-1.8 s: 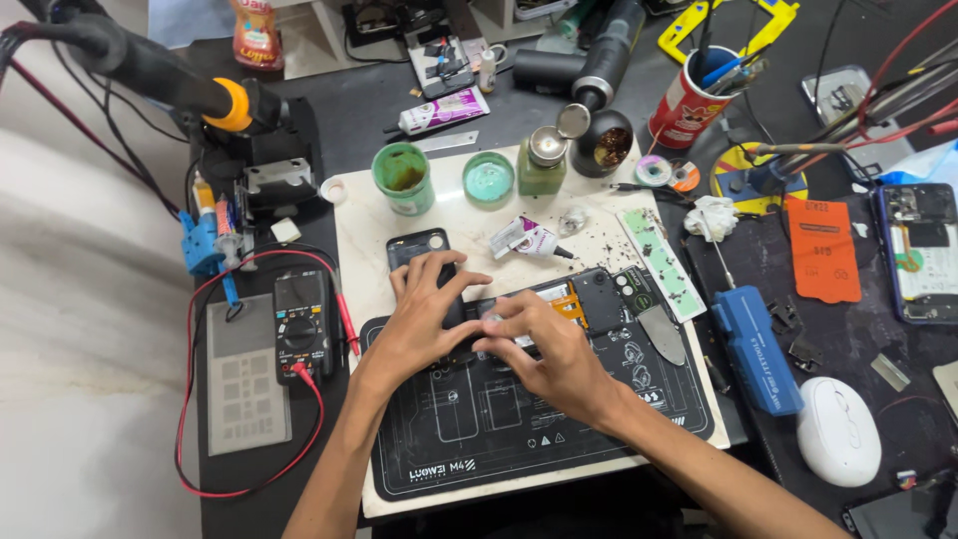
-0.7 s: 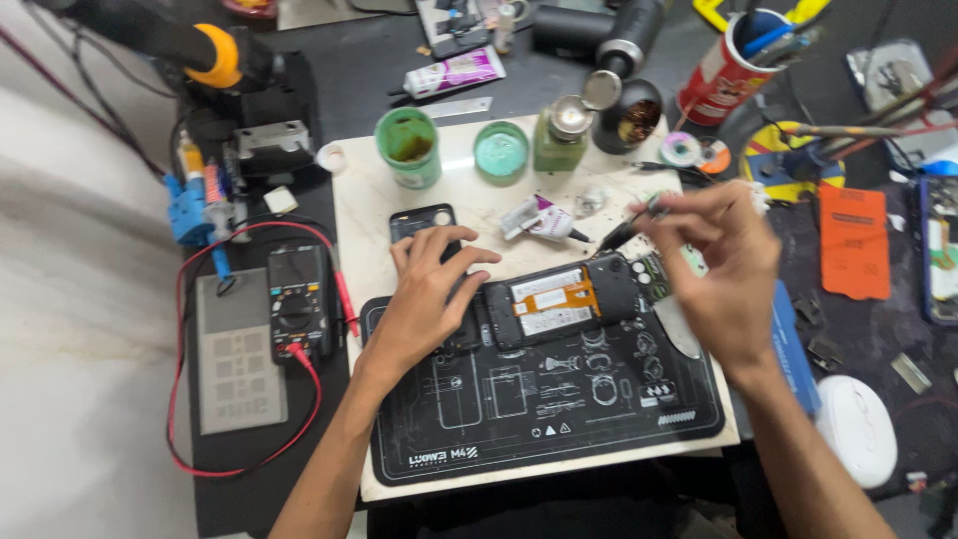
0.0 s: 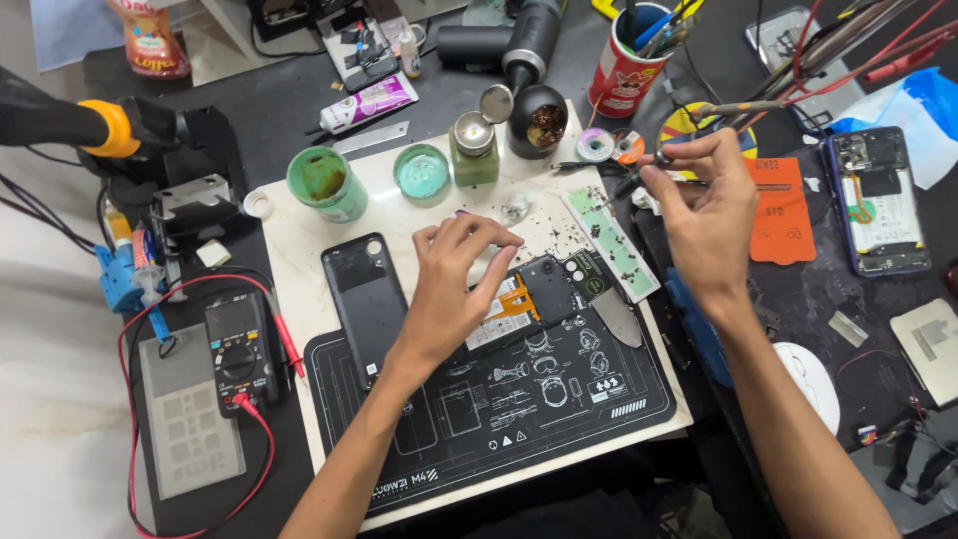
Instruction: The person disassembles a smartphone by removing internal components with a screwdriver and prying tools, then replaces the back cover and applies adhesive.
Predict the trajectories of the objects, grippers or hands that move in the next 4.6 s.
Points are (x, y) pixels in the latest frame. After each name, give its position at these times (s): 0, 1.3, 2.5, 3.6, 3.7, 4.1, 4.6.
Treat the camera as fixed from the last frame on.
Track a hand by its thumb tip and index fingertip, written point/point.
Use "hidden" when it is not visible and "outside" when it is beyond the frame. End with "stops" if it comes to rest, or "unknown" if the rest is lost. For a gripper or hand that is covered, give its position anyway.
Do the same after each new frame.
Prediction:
black precision screwdriver with silver cap: (641, 174) (563, 236) (548, 251) (567, 295) (565, 296) (567, 306) (562, 305)
left hand: (512, 256)/(514, 247) (525, 282)/(520, 274) (517, 282)/(519, 271) (522, 275)/(517, 269) (523, 276)/(518, 270) (529, 286)/(522, 277) (534, 293)/(525, 283)
right hand: (647, 168)/(672, 154) (589, 226)/(612, 206) (566, 254)/(593, 235) (576, 306)/(581, 291) (570, 307)/(574, 295) (548, 315)/(577, 299) (556, 315)/(572, 303)

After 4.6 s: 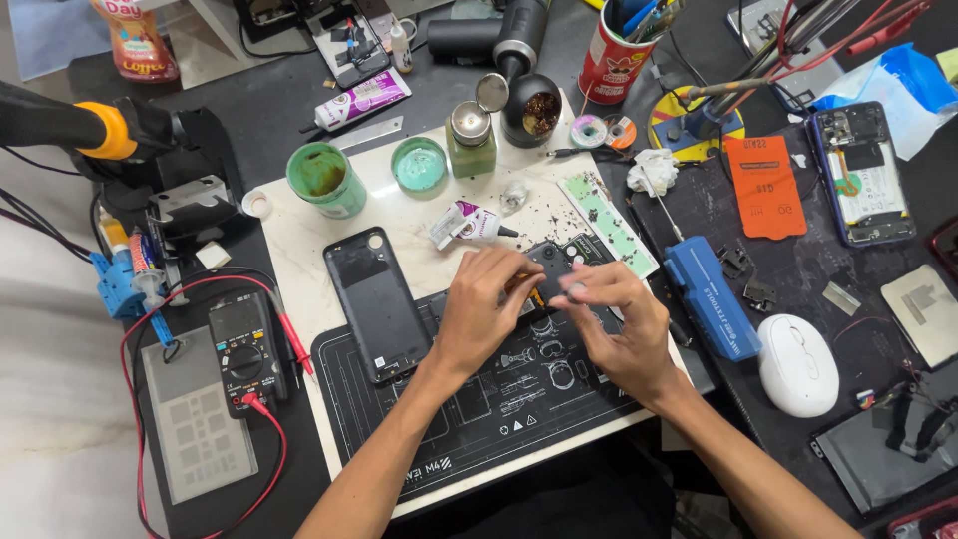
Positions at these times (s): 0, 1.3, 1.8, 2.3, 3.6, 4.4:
right hand: (564, 303)/(581, 289) (555, 325)/(566, 293) (554, 336)/(584, 301) (559, 314)/(588, 270) (546, 323)/(576, 288) (566, 313)/(578, 280)

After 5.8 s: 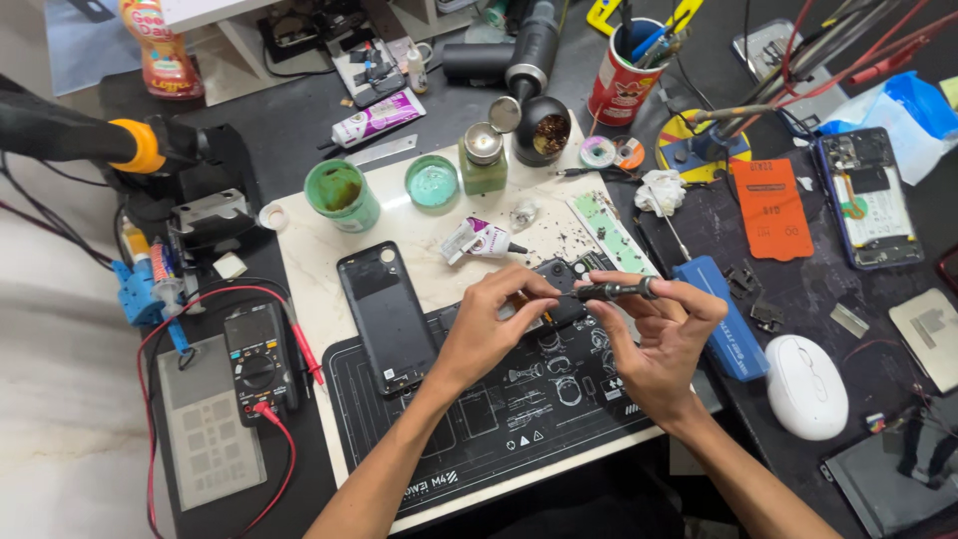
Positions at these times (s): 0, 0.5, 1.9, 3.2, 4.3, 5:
black precision screwdriver with silver cap: (608, 292) (613, 300) (571, 232) (568, 234) (568, 225) (570, 235)
left hand: (549, 304)/(554, 294) (555, 308)/(553, 301) (562, 324)/(554, 289) stops
right hand: (599, 310)/(652, 285) (604, 315)/(658, 296) (573, 251)/(590, 211) (571, 236)/(585, 223) (565, 252)/(581, 214) (565, 242)/(590, 208)

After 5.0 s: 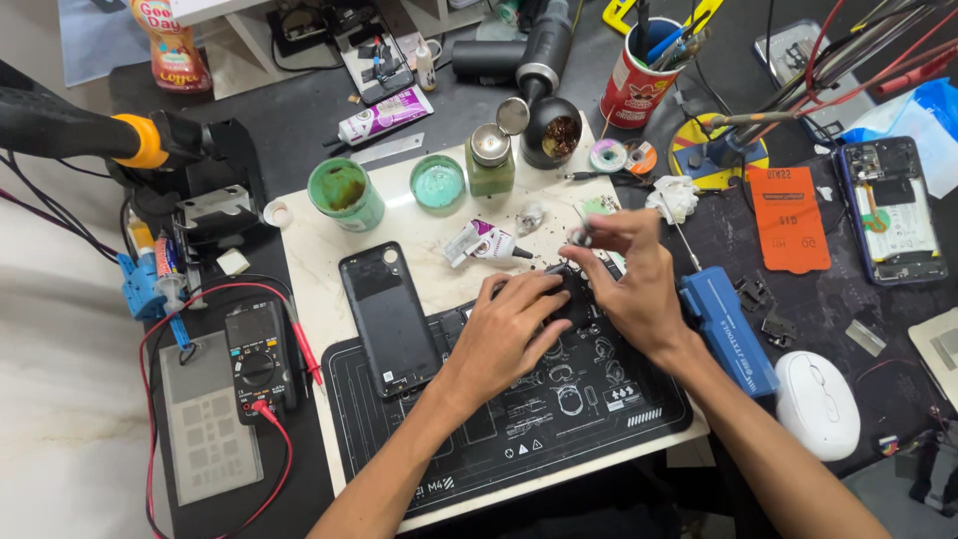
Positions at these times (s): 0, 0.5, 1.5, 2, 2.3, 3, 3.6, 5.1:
black precision screwdriver with silver cap: (578, 241) (573, 229) (573, 244) (572, 238) (577, 241) (648, 195) (711, 196) (698, 187)
left hand: (564, 329)/(562, 297) (563, 329)/(561, 297) (563, 329)/(560, 298) (564, 328)/(561, 297) (564, 328)/(561, 297) (562, 328)/(562, 298) (582, 251)/(586, 233) (594, 205)/(592, 217)
right hand: (572, 248)/(599, 215) (575, 257)/(592, 223) (569, 255)/(594, 225) (568, 259)/(596, 226) (566, 258)/(602, 222) (635, 218)/(657, 164) (697, 218)/(713, 193) (681, 200)/(696, 173)

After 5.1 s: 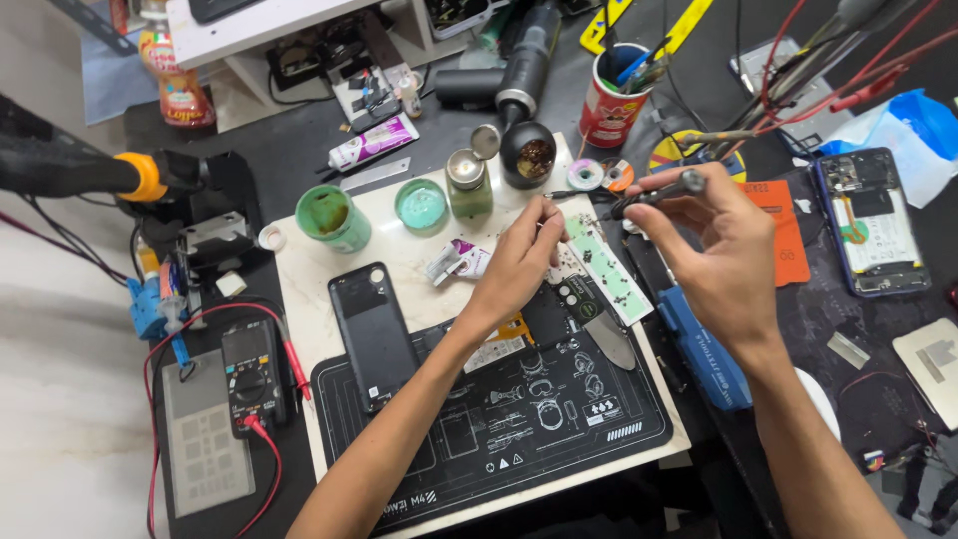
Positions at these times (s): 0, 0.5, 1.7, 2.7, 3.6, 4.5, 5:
black precision screwdriver with silver cap: (647, 198) (614, 229) (616, 241) (453, 340) (433, 311) (429, 311) (438, 309)
left hand: (561, 218)/(561, 229) (534, 236)/(547, 252) (535, 254)/(550, 267) (412, 319)/(403, 292) (443, 354)/(420, 320) stops
right hand: (632, 211)/(644, 185) (608, 241)/(620, 216) (603, 247)/(628, 232) (461, 356)/(466, 323) (432, 328)/(445, 285) (434, 328)/(439, 294) (432, 324)/(447, 278)

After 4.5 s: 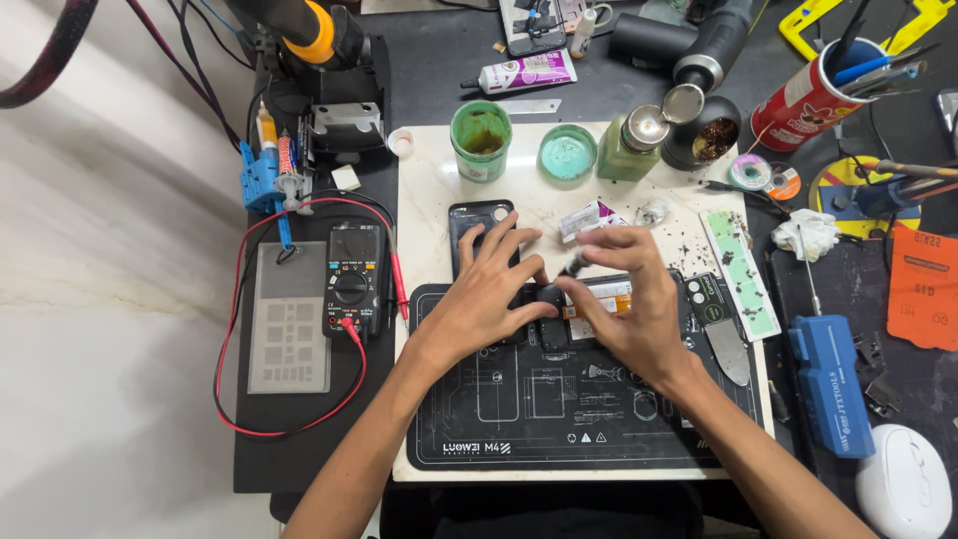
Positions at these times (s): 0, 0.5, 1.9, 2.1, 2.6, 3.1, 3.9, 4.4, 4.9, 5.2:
right hand: (567, 287)/(595, 253) (566, 282)/(609, 239) (560, 288)/(583, 252) (568, 289)/(584, 255) (552, 288)/(590, 260) (567, 295)/(592, 264) (562, 289)/(586, 257) (543, 295)/(580, 265) (556, 298)/(569, 263) (561, 285)/(587, 235)

